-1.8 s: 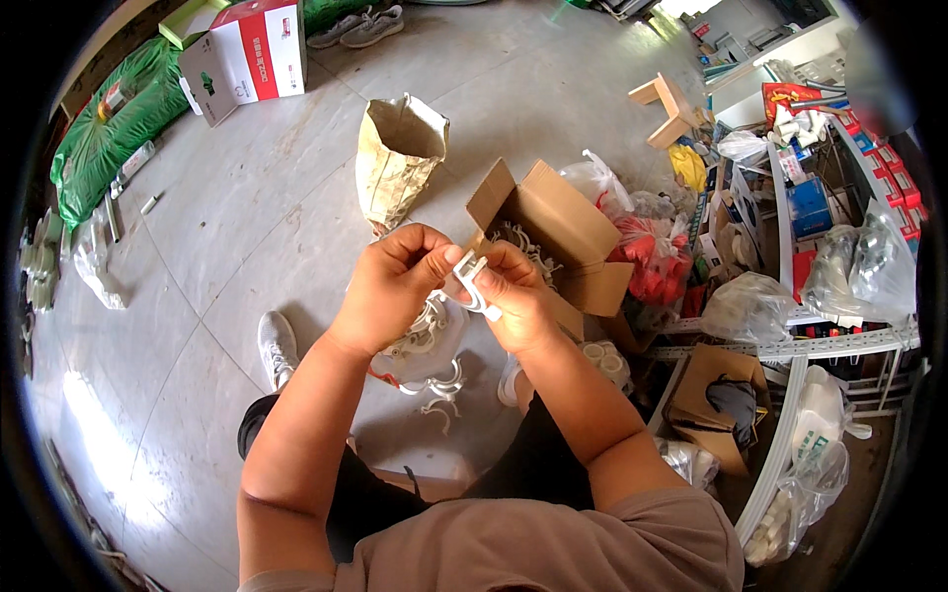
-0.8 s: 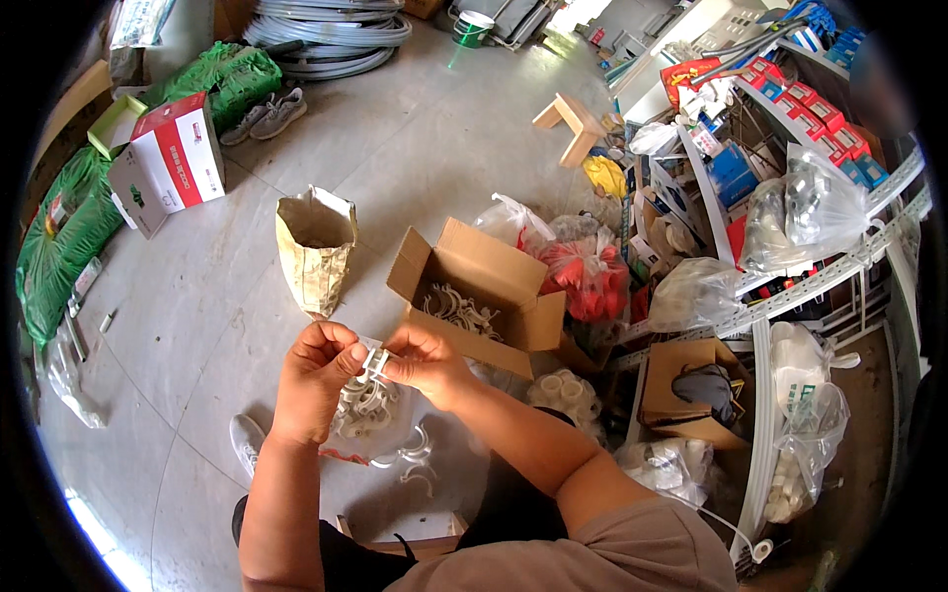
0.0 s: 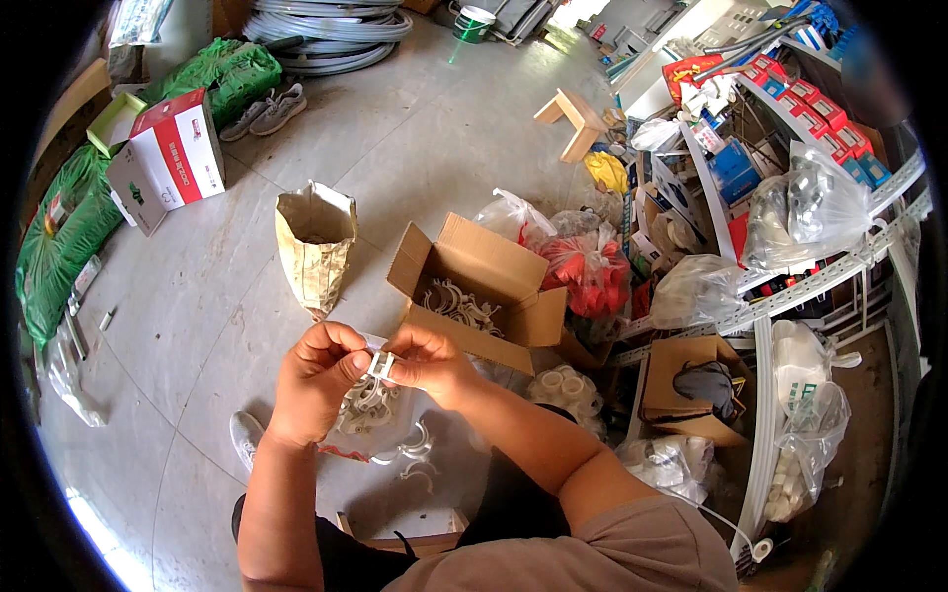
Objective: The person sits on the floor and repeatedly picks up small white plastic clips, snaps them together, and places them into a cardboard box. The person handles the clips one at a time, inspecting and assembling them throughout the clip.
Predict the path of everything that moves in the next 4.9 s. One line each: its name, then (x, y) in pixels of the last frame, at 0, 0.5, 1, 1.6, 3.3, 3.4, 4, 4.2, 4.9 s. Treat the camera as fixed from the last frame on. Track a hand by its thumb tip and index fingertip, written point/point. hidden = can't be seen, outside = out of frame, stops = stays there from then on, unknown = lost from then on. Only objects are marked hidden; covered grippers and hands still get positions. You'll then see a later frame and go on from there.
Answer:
white plastic pipe clamp: (381, 367) (424, 349) (422, 333) (370, 345) (398, 362) (397, 363) (400, 350) (415, 283) hidden
left hand: (365, 356)/(360, 350) (351, 344)/(363, 344) (364, 345)/(374, 338) (350, 337)/(358, 345) (373, 345)/(375, 343) (371, 342)/(373, 340) (359, 341)/(356, 329) (335, 327)/(324, 300) (275, 320)/(274, 305)
right hand: (391, 369)/(385, 361) (463, 288)/(436, 305) (444, 286)/(409, 302) (381, 353)/(378, 354) (406, 333)/(395, 353) (403, 332)/(392, 353) (401, 324)/(393, 341) (421, 300)/(423, 297) (374, 370)/(375, 370)

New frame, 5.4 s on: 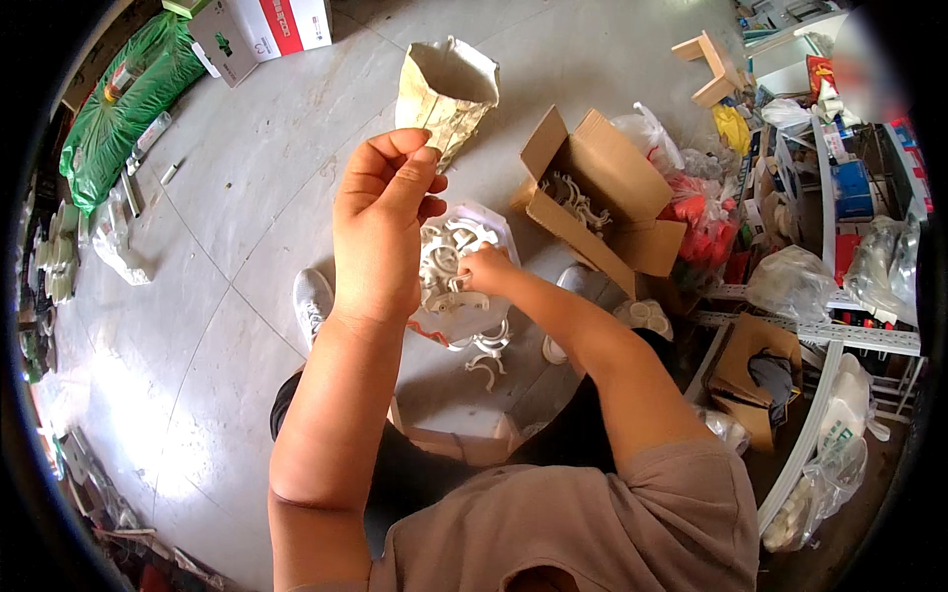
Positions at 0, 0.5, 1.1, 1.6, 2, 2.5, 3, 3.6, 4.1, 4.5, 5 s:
white plastic pipe clamp: hidden (535, 255) (561, 248) (556, 246) (558, 249) (613, 243) (601, 228) (546, 225) (550, 231) (563, 251) (596, 213)
thin metal pin: (428, 118) (474, 133) hidden hidden hidden hidden hidden hidden hidden hidden (465, 129)
left hand: (424, 153)/(426, 138) (472, 155)/(479, 157) (548, 206)/(547, 208) (538, 224)/(533, 228) (546, 229)/(537, 230) (528, 207)/(532, 207) (549, 236)/(557, 230) (528, 205)/(533, 216) (536, 214)/(536, 224) (541, 215)/(540, 224) (447, 149)/(459, 146)
right hand: (468, 283)/(466, 279) (557, 220)/(538, 221) (574, 215)/(558, 227) (570, 227)/(558, 228) (566, 232)/(554, 235) (657, 195)/(631, 195) (625, 186)/(586, 187) (549, 240)/(538, 245) (562, 236)/(552, 248) (574, 226)/(554, 240) (593, 210)/(595, 210)

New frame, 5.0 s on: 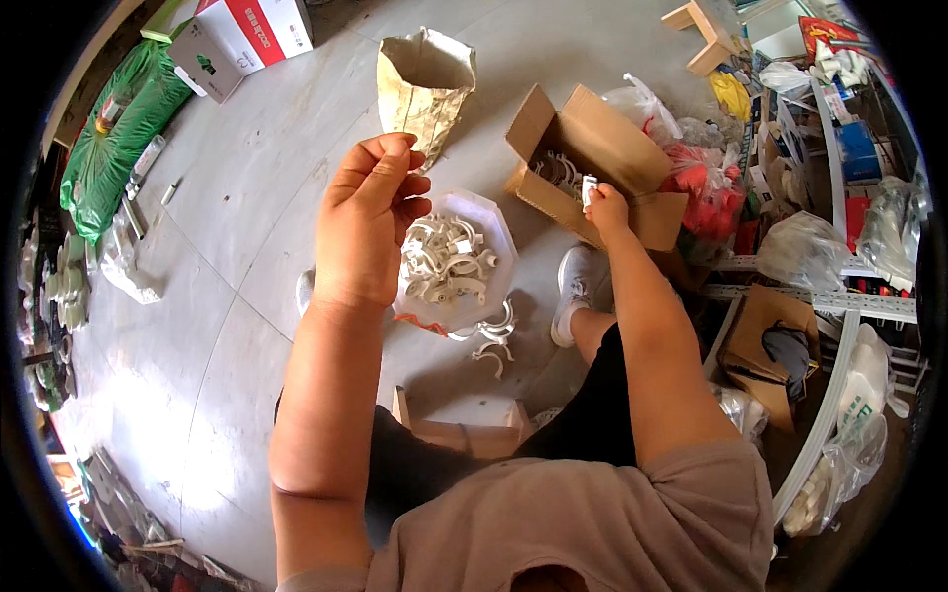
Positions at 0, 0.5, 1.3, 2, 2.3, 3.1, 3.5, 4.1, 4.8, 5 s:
white plastic pipe clamp: hidden hidden (510, 202) (520, 171) (538, 196) (533, 191) (541, 216) (521, 221) (533, 212) (532, 213)
thin metal pin: (410, 121) (368, 115) hidden hidden hidden hidden hidden hidden hidden hidden
left hand: (394, 145)/(408, 140) (342, 140)/(357, 131) (432, 164)/(443, 166) (511, 195)/(495, 183) (512, 207)/(505, 189) (525, 213)/(526, 175) (524, 209)/(524, 175) (509, 193)/(509, 164) (513, 192)/(515, 162) (518, 195)/(516, 166)
right hand: (585, 188)/(587, 188) (429, 269)/(433, 252) (530, 183)/(497, 152) (550, 199)/(564, 159) (544, 209)/(550, 170) (539, 202)/(544, 174) (543, 202)/(544, 182) (527, 219)/(532, 171) (555, 180)/(539, 168) (560, 176)/(542, 173)

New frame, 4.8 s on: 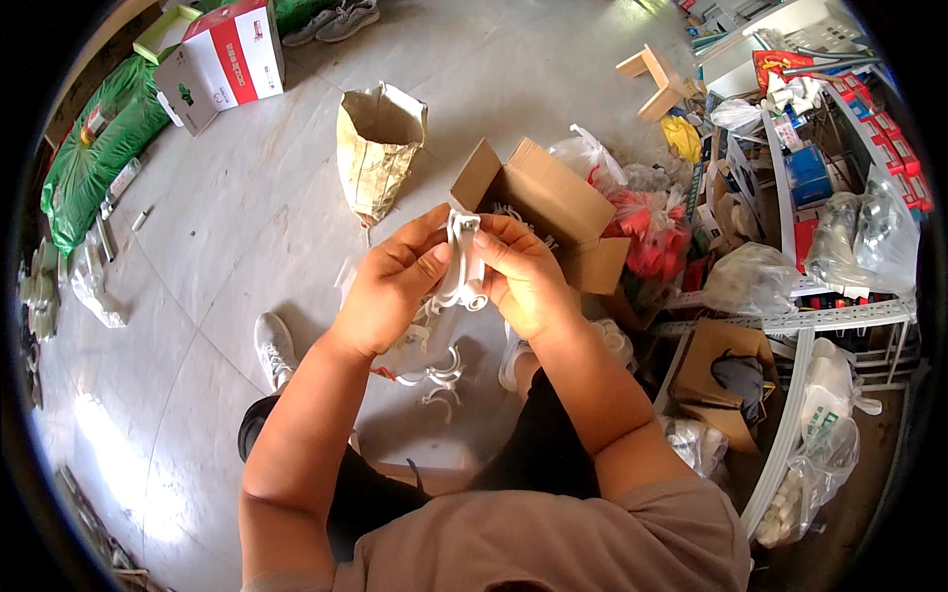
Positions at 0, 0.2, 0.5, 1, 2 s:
white plastic pipe clamp: (464, 262) (463, 263) (456, 259) (448, 253) (489, 255)
left hand: (444, 245)/(450, 217) (448, 247)/(452, 220) (470, 265)/(447, 222) (458, 266)/(434, 212) (469, 302)/(467, 241)
right hand: (484, 232)/(472, 222) (488, 229)/(474, 226) (474, 232)/(470, 223) (468, 240)/(454, 222) (517, 235)/(516, 213)

